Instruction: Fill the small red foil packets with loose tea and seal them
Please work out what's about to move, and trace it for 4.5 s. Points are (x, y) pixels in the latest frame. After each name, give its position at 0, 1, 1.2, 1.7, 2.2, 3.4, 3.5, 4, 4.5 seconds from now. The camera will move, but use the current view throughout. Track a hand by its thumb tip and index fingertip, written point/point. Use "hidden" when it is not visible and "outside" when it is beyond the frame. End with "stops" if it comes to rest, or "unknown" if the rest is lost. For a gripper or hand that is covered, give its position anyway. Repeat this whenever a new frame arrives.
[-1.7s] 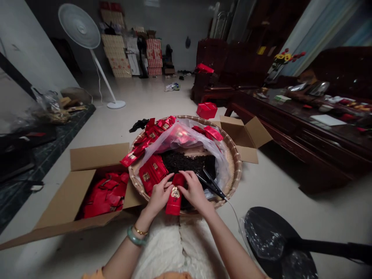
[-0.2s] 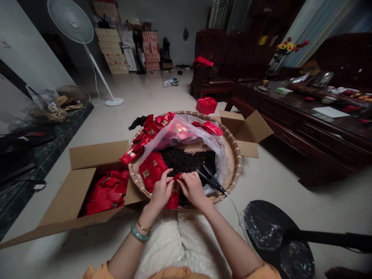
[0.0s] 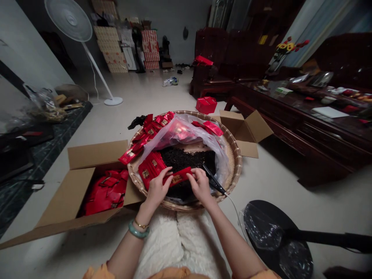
small red foil packet: (178, 177) (176, 178) (175, 175) (178, 180) (178, 182) (172, 175) (172, 175) (170, 173) (169, 172)
left hand: (171, 178)/(172, 169) (162, 173)/(163, 172) (166, 177)/(160, 164) (174, 186)/(179, 173) (170, 186)/(178, 173) (171, 182)/(170, 168) (171, 181)/(169, 168) (170, 179)/(167, 166) (172, 177)/(165, 163)
right hand: (188, 174)/(187, 175) (186, 177)/(180, 177) (187, 176)/(181, 174) (185, 177)/(177, 176) (188, 173)/(175, 181) (190, 151)/(190, 150) (189, 154)/(191, 150) (186, 163)/(186, 155) (195, 158)/(191, 157)

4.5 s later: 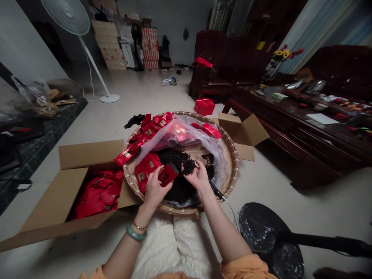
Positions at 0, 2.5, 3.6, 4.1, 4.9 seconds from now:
small red foil packet: (167, 174) (175, 185) (172, 188) stops
left hand: (170, 180)/(163, 165) (177, 178)/(179, 178) (172, 182)/(174, 182) (170, 182)/(172, 183) (170, 185)/(171, 186)

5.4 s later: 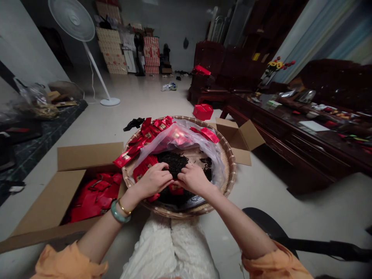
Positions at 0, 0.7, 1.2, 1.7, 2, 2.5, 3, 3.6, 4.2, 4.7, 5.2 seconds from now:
small red foil packet: (176, 188) (172, 177) (174, 177) (175, 182) (178, 183) (176, 178) (176, 180) (178, 189) (174, 184) (172, 184) (175, 188)
black handheld heat sealer: hidden hidden hidden hidden hidden hidden hidden hidden hidden (201, 178) (186, 171)
left hand: (172, 180)/(169, 182) (177, 187)/(175, 172) (178, 189)/(176, 178) (179, 193)/(176, 175) (179, 199)/(177, 173) (182, 190)/(179, 174) (183, 192)/(180, 177) (178, 174)/(185, 183) (172, 171)/(181, 182) (168, 172)/(179, 182) (174, 173)/(184, 187)
right hand: (174, 183)/(181, 181) (175, 175)/(178, 174) (175, 172)/(176, 171) (177, 170)/(182, 177) (179, 168)/(184, 176) (177, 170)/(179, 171) (178, 170)/(180, 165) (174, 167)/(181, 174) (192, 176)/(194, 171) (202, 183)/(204, 176) (185, 174)/(183, 171)

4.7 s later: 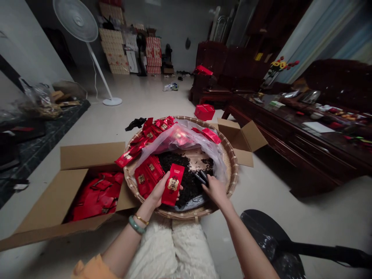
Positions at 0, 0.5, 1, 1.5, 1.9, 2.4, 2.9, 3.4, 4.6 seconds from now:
small red foil packet: (173, 184) (177, 189) (177, 189) (176, 190) (176, 190) (176, 190) (176, 190) (176, 191) (177, 193)
black handheld heat sealer: (203, 179) (187, 172) (187, 171) (189, 171) (188, 172) (188, 172) (188, 172) (189, 173) (209, 182)
left hand: (170, 172)/(181, 183) (175, 174)/(185, 187) (174, 174)/(185, 185) (175, 174)/(185, 187) (174, 175)/(184, 188) (174, 175)/(184, 188) (175, 175)/(184, 188) (175, 175)/(184, 188) (178, 173)/(178, 176)
right hand: (204, 184)/(206, 177) (187, 175)/(184, 172) (187, 174)/(184, 171) (190, 176)/(187, 171) (188, 176)/(185, 173) (188, 177)/(185, 173) (188, 176)/(185, 174) (189, 177)/(186, 174) (180, 178)/(183, 180)

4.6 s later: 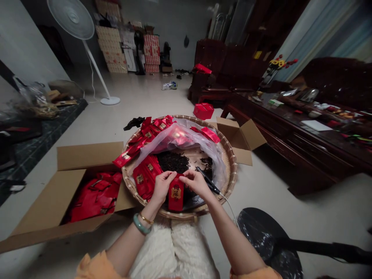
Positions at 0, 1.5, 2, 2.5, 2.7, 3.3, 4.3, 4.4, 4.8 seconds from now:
small red foil packet: hidden (147, 169) (151, 169) (169, 175) (173, 175) (174, 183) (173, 175) (171, 180) (171, 179)
left hand: (177, 173)/(176, 176) (145, 179)/(144, 170) (145, 173)/(146, 164) (164, 173)/(168, 170) (168, 177)/(168, 172) (168, 181)/(169, 179) (160, 171)/(162, 169) (163, 173)/(166, 170) (158, 170)/(164, 168)

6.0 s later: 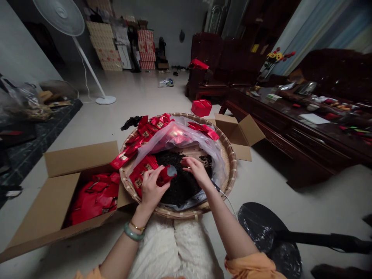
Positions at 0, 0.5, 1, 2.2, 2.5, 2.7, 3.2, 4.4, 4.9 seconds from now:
small red foil packet: (166, 175) (159, 174) (163, 174) (165, 173) (164, 172) (164, 171) (164, 171) (173, 169) (173, 170)
handful of loose dark tea: hidden hidden hidden hidden hidden hidden (175, 161) (191, 154) (182, 158)
left hand: (167, 179)/(165, 167) (163, 177)/(157, 165) (166, 177)/(160, 165) (167, 176)/(162, 165) (166, 175)/(161, 165) (167, 175)/(162, 165) (168, 175)/(162, 165) (175, 174)/(171, 163) (176, 174)/(171, 162)
right hand: (185, 161)/(180, 160) (176, 180)/(175, 165) (187, 165)/(186, 164) (183, 158)/(181, 154) (178, 163)/(179, 155) (175, 167)/(176, 159) (174, 168)/(176, 158) (197, 145)/(193, 144) (195, 145)/(182, 147)

